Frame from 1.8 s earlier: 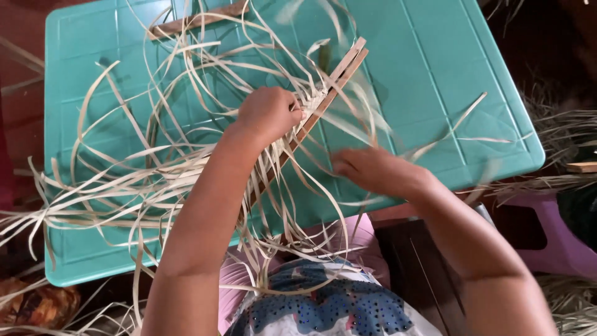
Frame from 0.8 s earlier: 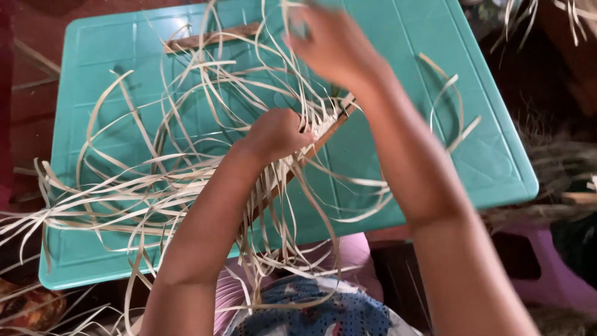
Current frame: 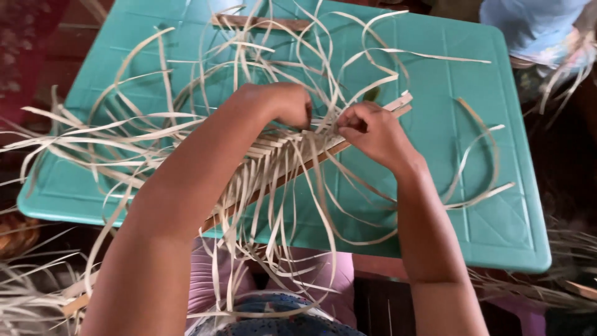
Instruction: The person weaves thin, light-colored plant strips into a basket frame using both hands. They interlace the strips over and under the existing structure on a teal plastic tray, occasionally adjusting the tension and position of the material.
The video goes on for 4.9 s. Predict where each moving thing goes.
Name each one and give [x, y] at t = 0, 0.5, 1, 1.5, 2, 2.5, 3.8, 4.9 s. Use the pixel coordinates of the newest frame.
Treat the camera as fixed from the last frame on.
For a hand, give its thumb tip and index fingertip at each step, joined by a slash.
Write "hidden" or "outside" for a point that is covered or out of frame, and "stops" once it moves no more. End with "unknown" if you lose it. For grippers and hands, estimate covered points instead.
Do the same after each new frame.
woven plant-strip panel in wooden clamp: [261, 166] [261, 167] [264, 166] [269, 165] [269, 164] [271, 165] [269, 158] [275, 167]
left hand: [304, 132]/[304, 125] [331, 110]/[320, 86] [263, 35]/[247, 8] [343, 151]/[336, 150] [322, 143]/[312, 146] [333, 129]/[355, 96] [257, 103]/[259, 108] [310, 130]/[307, 137]
right hand: [342, 135]/[342, 124] [336, 135]/[353, 138] [338, 139]/[341, 135] [331, 129]/[341, 136] [337, 138]/[339, 135] [349, 125]/[339, 111] unknown

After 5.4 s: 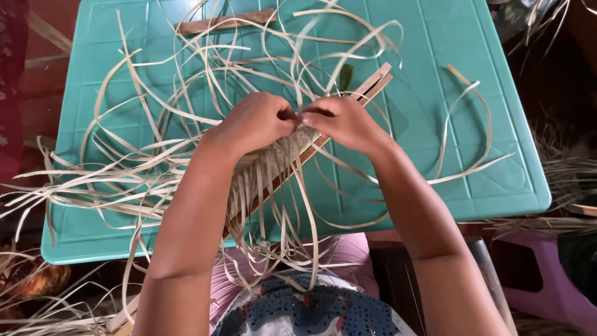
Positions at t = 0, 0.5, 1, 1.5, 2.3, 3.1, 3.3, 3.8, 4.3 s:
right hand: [306, 118]/[304, 114] [305, 135]/[305, 130] [297, 153]/[301, 151] [333, 185]/[323, 176] [319, 123]/[323, 129] [313, 116]/[312, 110] [312, 115]/[312, 108] [304, 151]/[302, 145] [316, 138]/[321, 138]

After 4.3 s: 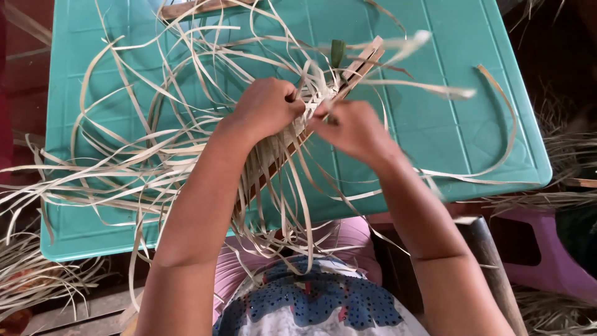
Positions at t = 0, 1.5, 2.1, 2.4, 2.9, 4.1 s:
left hand: [299, 100]/[281, 113] [303, 102]/[286, 114] [308, 110]/[292, 112] [307, 103]/[290, 113] [314, 104]/[297, 114] [305, 107]/[290, 112]
right hand: [313, 120]/[319, 120] [320, 77]/[328, 75] [308, 139]/[314, 137] [331, 114]/[334, 103] [327, 104]/[342, 106] [328, 84]/[327, 88]

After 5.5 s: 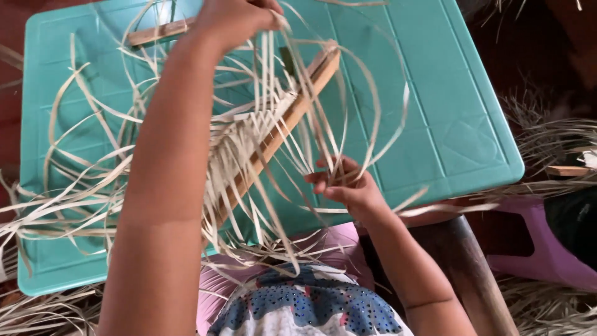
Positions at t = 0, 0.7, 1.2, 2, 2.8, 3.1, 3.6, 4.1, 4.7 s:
woven plant-strip panel in wooden clamp: [238, 154] [230, 156] [225, 170] [235, 184] [235, 184] [234, 185] [234, 184] [236, 183] [228, 187]
left hand: [279, 21]/[278, 21] [202, 24]/[183, 64] [260, 157]/[248, 138] [273, 173]/[263, 142] [295, 204]/[299, 186] [290, 227]/[287, 209] [292, 180]/[298, 179] [261, 147]/[265, 137] [178, 60]/[167, 70]
right hand: [328, 191]/[322, 164] [412, 165]/[416, 141] [389, 194]/[391, 197] [336, 162]/[334, 147] [343, 277]/[334, 284] [319, 223]/[304, 210] [301, 127]/[298, 121] [281, 127]/[282, 126] [276, 129]/[275, 129]

